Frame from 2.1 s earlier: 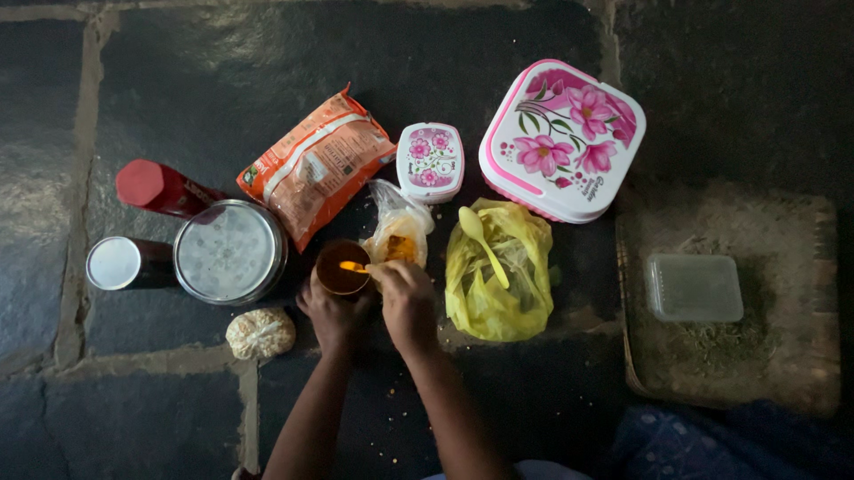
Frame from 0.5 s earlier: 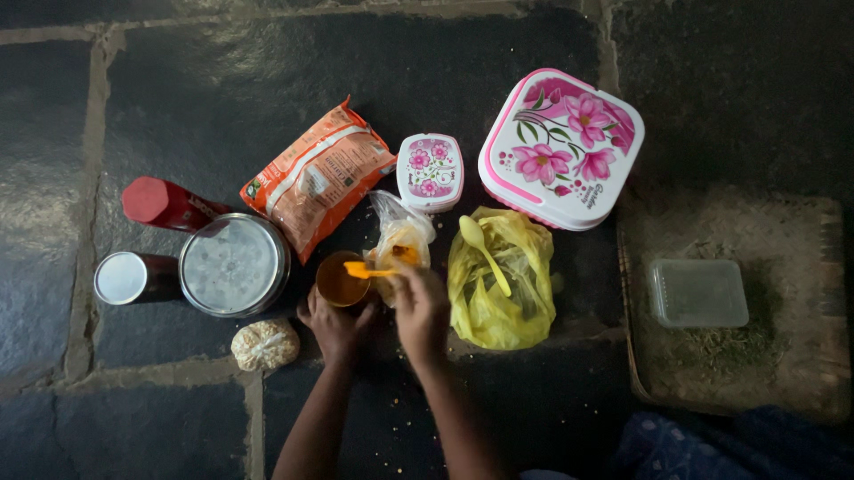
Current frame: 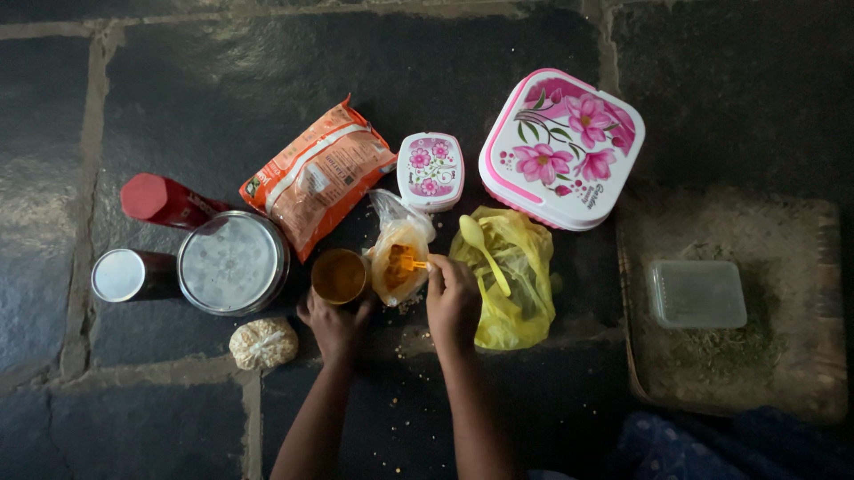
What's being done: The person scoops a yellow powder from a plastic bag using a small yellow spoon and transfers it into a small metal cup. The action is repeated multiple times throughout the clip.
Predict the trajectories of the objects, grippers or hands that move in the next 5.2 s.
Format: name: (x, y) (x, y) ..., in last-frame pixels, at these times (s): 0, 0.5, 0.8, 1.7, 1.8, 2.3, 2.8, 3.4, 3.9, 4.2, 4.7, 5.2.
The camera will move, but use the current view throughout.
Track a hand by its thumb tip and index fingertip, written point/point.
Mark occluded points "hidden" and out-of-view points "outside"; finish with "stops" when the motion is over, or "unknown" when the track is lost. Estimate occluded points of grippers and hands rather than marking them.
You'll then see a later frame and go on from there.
small orange-yellow plastic spoon: (414, 264) (416, 274) (416, 272) (414, 268) (415, 266) (362, 267) (348, 279) (384, 259) (415, 267) (430, 272) hidden hidden
right hand: (431, 264)/(435, 257) (431, 273)/(435, 268) (430, 271)/(434, 268) (431, 270)/(435, 267) (434, 270)/(437, 267) (395, 277)/(394, 271) (364, 297)/(360, 288) (407, 266)/(411, 259) (437, 262)/(437, 257) (454, 264)/(451, 256) (407, 272)/(411, 260) (421, 263)/(430, 254)

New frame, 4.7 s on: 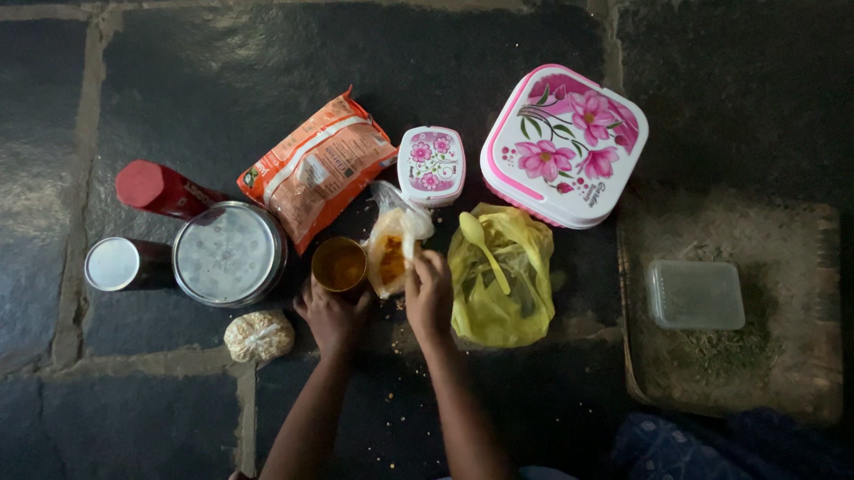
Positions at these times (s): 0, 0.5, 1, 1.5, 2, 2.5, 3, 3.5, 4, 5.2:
clear plastic bag of yellow powder: (396, 244) (396, 247) (401, 242) (399, 227) (397, 243) (398, 245) (400, 247) (389, 240) (398, 234) (388, 245)
yellow plastic bag: (502, 276) (502, 276) (502, 276) (502, 276) (502, 276) (502, 276) (502, 276) (472, 292) stops
right hand: (408, 267)/(411, 255) (422, 257)/(431, 249) (410, 278)/(418, 246) (387, 273)/(380, 233) (410, 265)/(416, 235) (427, 257)/(429, 239) (423, 254)/(443, 245) (420, 252)/(419, 237) (401, 256)/(400, 242) (425, 277)/(427, 249)

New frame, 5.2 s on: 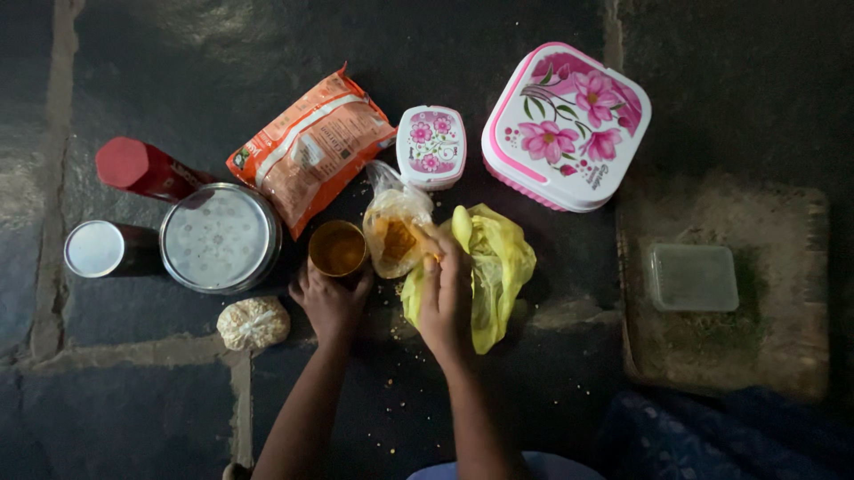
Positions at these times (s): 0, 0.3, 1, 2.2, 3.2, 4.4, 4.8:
small orange-yellow plastic spoon: (430, 245) (430, 228) (405, 248) (431, 240) (403, 235) (407, 229) (417, 242)
small metal cup: (338, 249) (335, 248) (339, 255) (366, 246) (340, 247) stops
left hand: (369, 273)/(317, 251) (370, 272)/(314, 247) (371, 279)/(317, 253) (394, 270)/(345, 246) (370, 270)/(329, 247) (372, 271)/(322, 248) (369, 271)/(319, 246)
right hand: (430, 257)/(432, 229) (413, 249)/(411, 240) (416, 255)/(417, 243) (438, 258)/(439, 243) (410, 256)/(412, 246) (421, 246)/(421, 234) (430, 256)/(428, 243)

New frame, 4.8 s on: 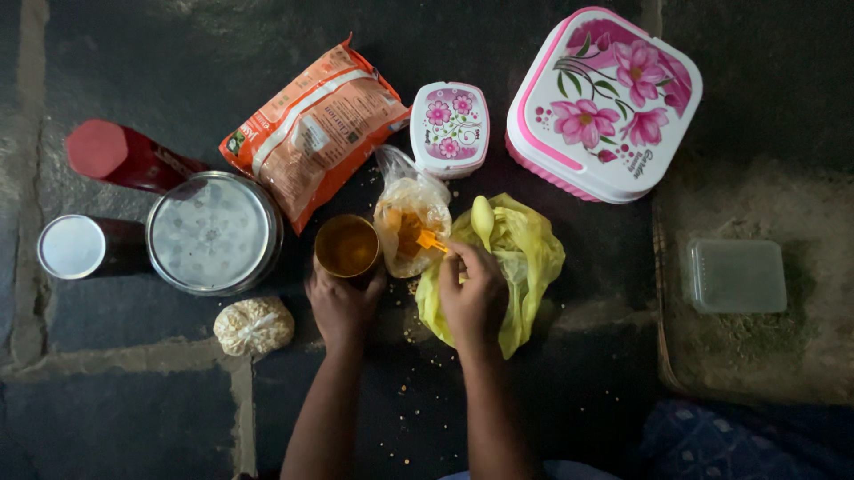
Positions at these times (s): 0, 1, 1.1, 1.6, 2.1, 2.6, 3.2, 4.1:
small orange-yellow plastic spoon: (435, 243) (431, 241) (431, 239) (426, 241) (426, 238) stops

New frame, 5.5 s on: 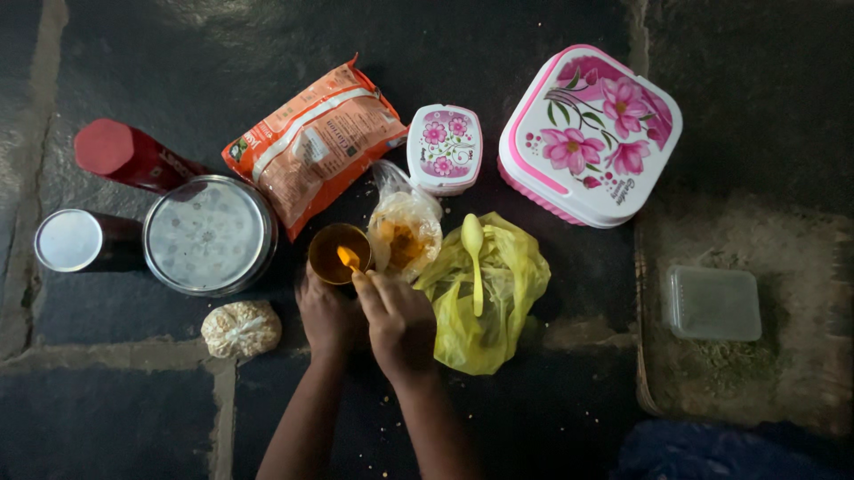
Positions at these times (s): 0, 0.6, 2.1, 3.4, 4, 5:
small orange-yellow plastic spoon: (350, 260) (352, 257) (423, 265) (418, 256) (390, 246) (350, 259)
right hand: (365, 287)/(361, 271) (371, 286)/(364, 269) (441, 273)/(441, 265) (445, 268)/(444, 259) (420, 267)/(417, 255) (371, 291)/(360, 271)

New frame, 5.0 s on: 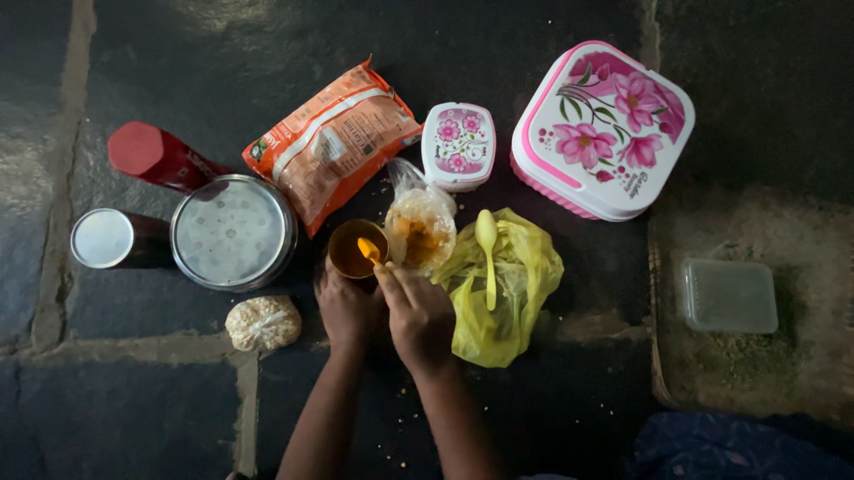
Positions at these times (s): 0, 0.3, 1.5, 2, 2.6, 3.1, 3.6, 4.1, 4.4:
small orange-yellow plastic spoon: (371, 252) (373, 252) (364, 256) (369, 251) (443, 257) (448, 260) (445, 258) (444, 254) (440, 248)
right hand: (392, 283)/(381, 263) (392, 279)/(383, 259) (395, 281)/(390, 263) (398, 276)/(397, 257) (462, 267)/(457, 258) (467, 270)/(466, 261) (461, 270)/(461, 262) (461, 267)/(459, 259) (465, 261)/(462, 252)

